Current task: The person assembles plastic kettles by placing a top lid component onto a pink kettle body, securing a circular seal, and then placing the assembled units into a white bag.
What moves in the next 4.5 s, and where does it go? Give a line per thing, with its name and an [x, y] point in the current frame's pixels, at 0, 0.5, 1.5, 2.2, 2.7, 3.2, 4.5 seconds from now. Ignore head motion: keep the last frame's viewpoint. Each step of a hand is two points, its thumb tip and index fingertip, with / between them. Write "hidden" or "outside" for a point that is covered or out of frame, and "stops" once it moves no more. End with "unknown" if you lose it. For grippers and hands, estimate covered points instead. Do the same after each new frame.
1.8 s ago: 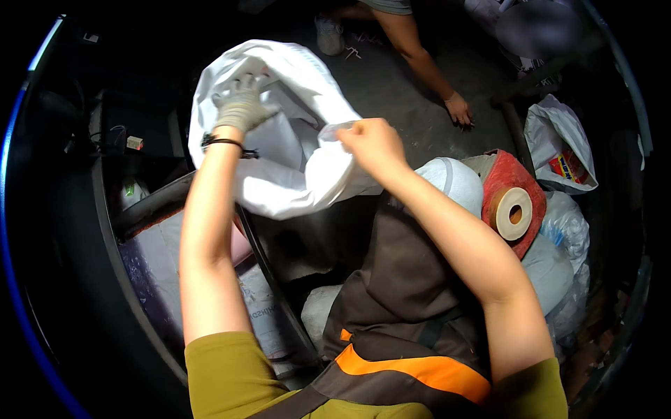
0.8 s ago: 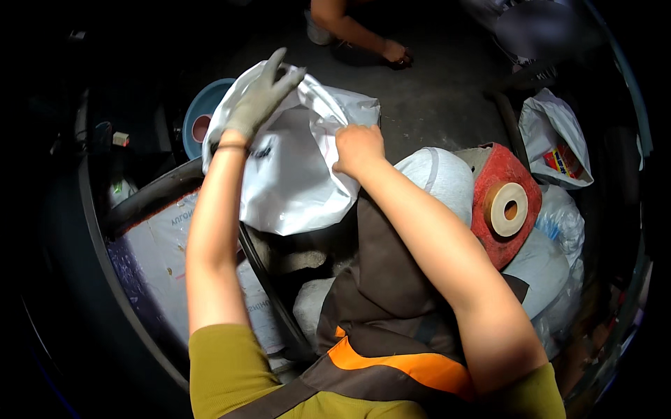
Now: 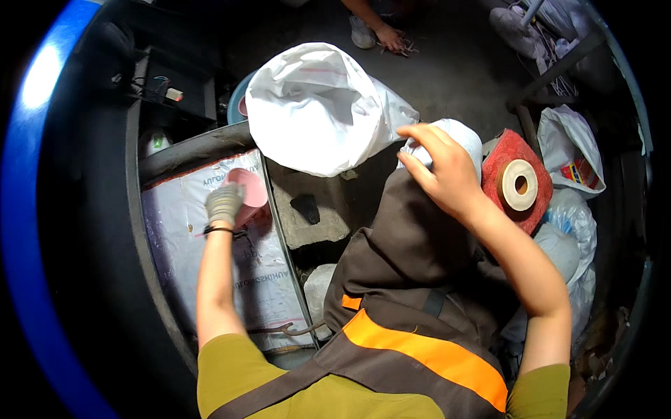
pink kettle body: [244, 196] [453, 176] [399, 293] [508, 333] [495, 313] [483, 305] [479, 299]
blue-grey kettle top with handle: hidden hidden hidden [490, 354] [498, 347] [537, 310] [545, 287]
left hand: [244, 187]/[235, 191] [372, 174]/[376, 142] [336, 224]/[328, 226] [511, 262]/[519, 260] [509, 247]/[513, 246] [502, 241]/[504, 240] [493, 241]/[497, 239]
right hand: [401, 156]/[401, 133] [465, 192]/[459, 167] [542, 171]/[527, 122] [491, 359]/[486, 362] [481, 356]/[485, 361] [535, 338]/[542, 331] [545, 317]/[552, 304]

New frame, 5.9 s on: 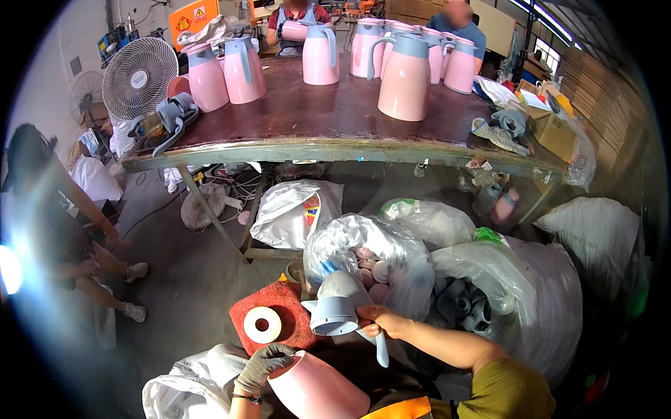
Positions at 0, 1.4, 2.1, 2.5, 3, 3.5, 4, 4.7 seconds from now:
pink kettle body: [318, 390] [320, 398] [319, 397] [319, 396] [317, 399] [330, 402] [327, 401] [328, 407]
blue-grey kettle top with handle: [335, 314] [291, 345] [295, 350] [296, 343] [296, 352] [299, 356] [301, 355] [305, 359]
left hand: [290, 359]/[291, 355] [248, 360]/[291, 348] [253, 357]/[285, 344] [254, 354]/[289, 344] [274, 363]/[292, 349] [295, 368]/[300, 356] [295, 367]/[300, 353] [306, 375]/[305, 358]
right hand: [358, 309]/[362, 319] [311, 329]/[313, 334] [309, 331]/[312, 331] [311, 326]/[312, 327] [316, 334]/[315, 328] [319, 341]/[316, 335] [316, 340]/[315, 337] [332, 373]/[293, 341]

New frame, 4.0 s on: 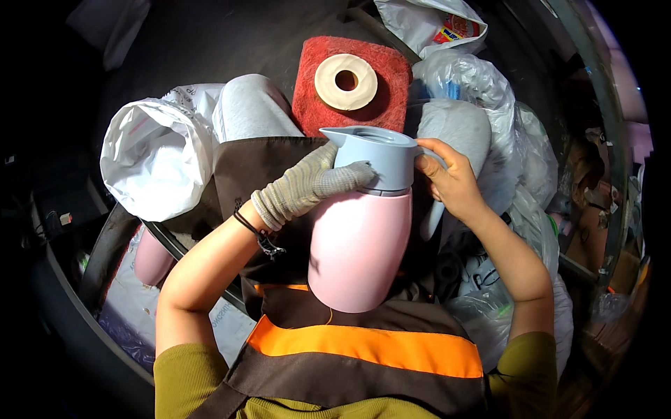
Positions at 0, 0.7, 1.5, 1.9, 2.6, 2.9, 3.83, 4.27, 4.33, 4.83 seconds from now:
pink kettle body: [359, 247] [362, 262] [409, 196] [358, 96] [375, 99] [386, 104] [550, 40] hidden hidden hidden
blue-grey kettle top with handle: [377, 158] [389, 172] [490, 135] [391, 48] [393, 52] [373, 44] hidden hidden hidden hidden
cream ring-shaped block: [346, 82] [346, 82] [352, 80] outside outside hidden [359, 58] [339, 84] stops
left hand: [369, 172]/[375, 154] [377, 197]/[378, 167] [357, 98]/[353, 52] outside [427, 28]/outside unknown
right hand: [417, 158]/[407, 149] [415, 224]/[390, 133] [490, 206]/[493, 83] [410, 106]/outside [439, 84]/[457, 70] [438, 90]/[449, 71] unknown

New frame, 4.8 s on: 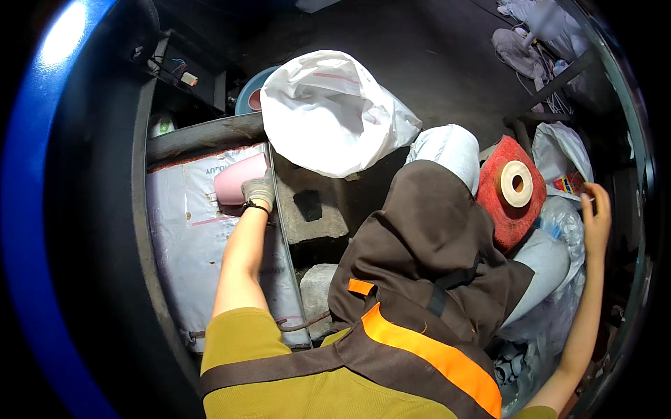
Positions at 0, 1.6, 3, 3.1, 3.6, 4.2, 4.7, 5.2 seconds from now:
pink kettle body: [240, 180] [339, 196] [492, 294] [496, 295] [479, 290] [499, 284] [494, 294] [489, 289]
blue-grey kettle top with handle: hidden hidden [491, 349] [515, 358] [529, 253] [567, 263] [521, 235] [513, 229]
left hand: [265, 184]/[268, 174] [255, 98]/[268, 115] [503, 239]/[509, 238] [509, 243]/[513, 244] [510, 234]/[507, 239] [513, 222]/[512, 231] [512, 192]/[519, 211] [505, 183]/[510, 210]
right hand: [589, 196]/[592, 186] [517, 216]/[516, 183] [501, 354]/[502, 349] [527, 357]/[531, 350] [551, 249]/[541, 244] [526, 298]/[539, 298] [559, 266]/[551, 246] [547, 258]/[536, 249]

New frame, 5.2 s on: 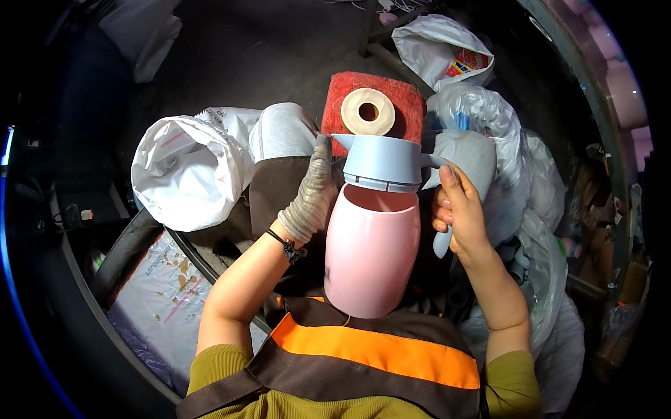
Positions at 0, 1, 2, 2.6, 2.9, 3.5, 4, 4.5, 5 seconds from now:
cream ring-shaped block: [368, 112] [368, 112] [368, 112] [377, 113] [321, 57] [421, 54] outside [435, 70] [353, 62]
pink kettle body: [371, 251] [363, 260] [372, 265] [391, 253] [407, 133] [373, 136] [362, 119] [366, 128] [519, 32]
blue-grey kettle top with handle: [383, 162] [378, 183] [385, 200] [441, 192] [479, 95] [410, 96] [377, 74] [399, 90] hidden
left hand: [322, 134]/[370, 146] [374, 192]/[386, 177] [389, 181]/[388, 176] [388, 132]/[389, 94] [339, 74]/[316, 36] [433, 88]/[437, 21] [462, 29]/outside [444, 107]/[457, 45] [373, 72]/[356, 39]
right hand: [445, 164]/[430, 161] [427, 179]/[416, 183] [411, 241]/[372, 150] [459, 248]/[440, 145] [482, 157]/[506, 46] [429, 132]/[438, 45] [445, 108]/[458, 94] [446, 121]/[450, 104] unknown

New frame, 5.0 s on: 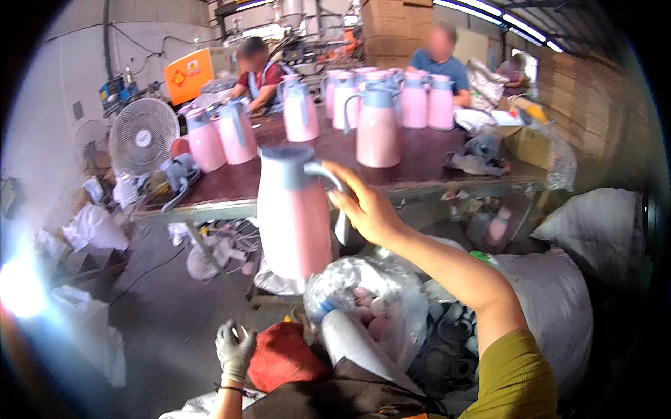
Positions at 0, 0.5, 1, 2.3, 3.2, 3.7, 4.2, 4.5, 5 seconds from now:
cream ring-shaped block: [240, 337] [281, 352] [276, 356] [264, 359] stops
pink kettle body: [294, 230] [323, 138] [305, 128] [305, 128] [305, 128] hidden hidden hidden hidden
blue-grey kettle top with handle: [286, 167] [317, 98] [300, 95] [300, 95] [300, 95] hidden hidden hidden hidden
pink kettle body: outside outside outside outside outside [236, 412] outside outside outside
left hand: [253, 335]/[231, 323] [294, 356]/[275, 339] [290, 359]/[270, 341] outside unknown
right hand: [333, 197]/[329, 164] [327, 140]/[334, 119] [312, 328]/[308, 314] [300, 324]/[302, 325] [296, 318]/[299, 322] [265, 399]/[255, 388] [292, 365]/[280, 355] [252, 412]/[257, 407] [220, 411]/[216, 403]

